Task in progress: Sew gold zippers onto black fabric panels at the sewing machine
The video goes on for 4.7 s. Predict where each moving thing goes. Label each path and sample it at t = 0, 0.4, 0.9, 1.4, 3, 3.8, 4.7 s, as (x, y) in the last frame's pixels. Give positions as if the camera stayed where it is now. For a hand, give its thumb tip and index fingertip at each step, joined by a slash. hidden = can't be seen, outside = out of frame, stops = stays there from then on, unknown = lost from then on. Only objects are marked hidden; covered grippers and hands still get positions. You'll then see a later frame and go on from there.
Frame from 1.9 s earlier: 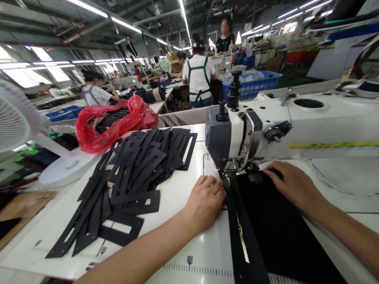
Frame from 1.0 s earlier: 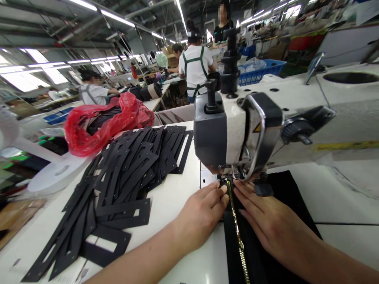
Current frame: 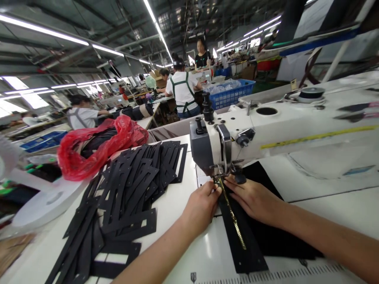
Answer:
black fabric panel with gold zipper and slotted trim: (256, 217) (252, 214) (254, 212) (259, 215) (253, 206) (251, 206) (241, 193)
left hand: (219, 195)/(224, 192) (217, 209)/(224, 193) (221, 211)/(226, 202) (228, 244)/(233, 233) (239, 237)/(234, 211) (232, 224)/(230, 209) (222, 202)/(216, 191)
right hand: (233, 192)/(221, 185) (235, 214)/(229, 207) (239, 213)/(237, 217) (253, 249)/(239, 234) (247, 228)/(234, 215) (237, 208)/(228, 192) (231, 185)/(222, 181)

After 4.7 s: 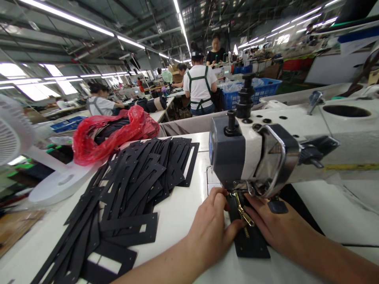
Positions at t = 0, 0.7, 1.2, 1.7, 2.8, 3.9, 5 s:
black fabric panel with gold zipper and slotted trim: (265, 217) (267, 208) (272, 211) (269, 210) (269, 209) (265, 199) (259, 196)
left hand: (236, 221)/(231, 207) (233, 208)/(229, 202) (237, 228)/(246, 219) (236, 222)/(239, 215) (238, 233)/(240, 223) (230, 209)/(235, 211) (233, 203)/(234, 205)
right hand: (252, 205)/(239, 196) (244, 199)/(245, 195) (242, 197)/(245, 197) (244, 188)/(249, 194) (263, 235)/(243, 218) (256, 211)/(239, 201) (252, 205)/(240, 200)

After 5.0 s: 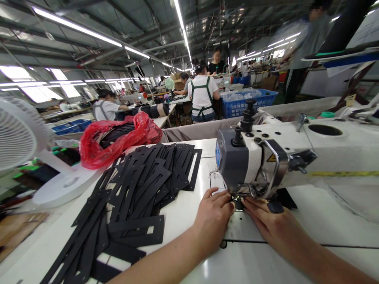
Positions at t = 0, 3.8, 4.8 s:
black fabric panel with gold zipper and slotted trim: (259, 200) (296, 247) (288, 245)
left hand: (235, 206)/(237, 209) (233, 216)/(236, 209) (235, 214)/(238, 210)
right hand: (253, 208)/(242, 204) (282, 190)/(280, 190) (248, 210)/(240, 204)

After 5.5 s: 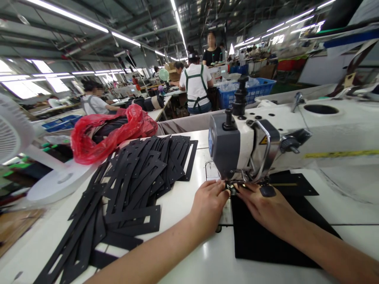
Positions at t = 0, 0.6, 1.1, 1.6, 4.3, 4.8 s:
black fabric panel with gold zipper and slotted trim: (275, 217) (275, 214) (276, 214) (307, 268) hidden hidden
left hand: (230, 193)/(232, 194) (228, 191)/(228, 194) (227, 191)/(230, 194) (237, 243)/(228, 227) unknown
right hand: (241, 191)/(233, 189) (241, 189)/(234, 186) (240, 188)/(238, 184) outside/(265, 237) unknown

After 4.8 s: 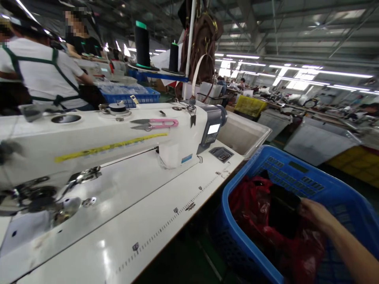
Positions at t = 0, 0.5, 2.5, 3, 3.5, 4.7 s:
black fabric panel with gold zipper: (284, 211) (137, 255) (155, 236) (146, 226) (150, 217) (147, 221)
right hand: (304, 182)/(303, 198) (135, 275)/(142, 281) (125, 213)/(137, 203) (91, 203)/(110, 194) (128, 186)/(143, 181) (92, 239)/(73, 223)

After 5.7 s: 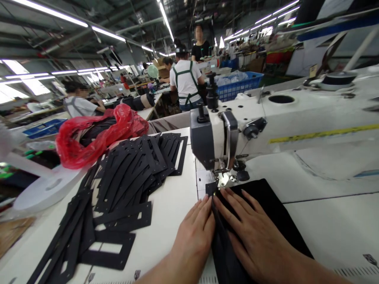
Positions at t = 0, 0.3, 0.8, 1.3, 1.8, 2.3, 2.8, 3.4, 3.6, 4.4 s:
black fabric panel with gold zipper: (258, 233) (256, 229) (255, 231) (256, 231) (257, 226) (258, 210) (258, 206) (258, 209) (258, 207) (266, 216)
black slotted trim strip: (220, 237) (222, 231) (224, 235) (223, 232) (222, 230) (229, 216) (229, 212) (230, 217) stops
left hand: (213, 222)/(220, 206) (213, 220)/(218, 209) (212, 220)/(218, 208) (210, 218)/(218, 208) (217, 214)/(222, 203) (220, 195)/(225, 189) (220, 197)/(225, 189) (222, 196)/(224, 193) (219, 196)/(223, 193) (221, 218)/(229, 207)

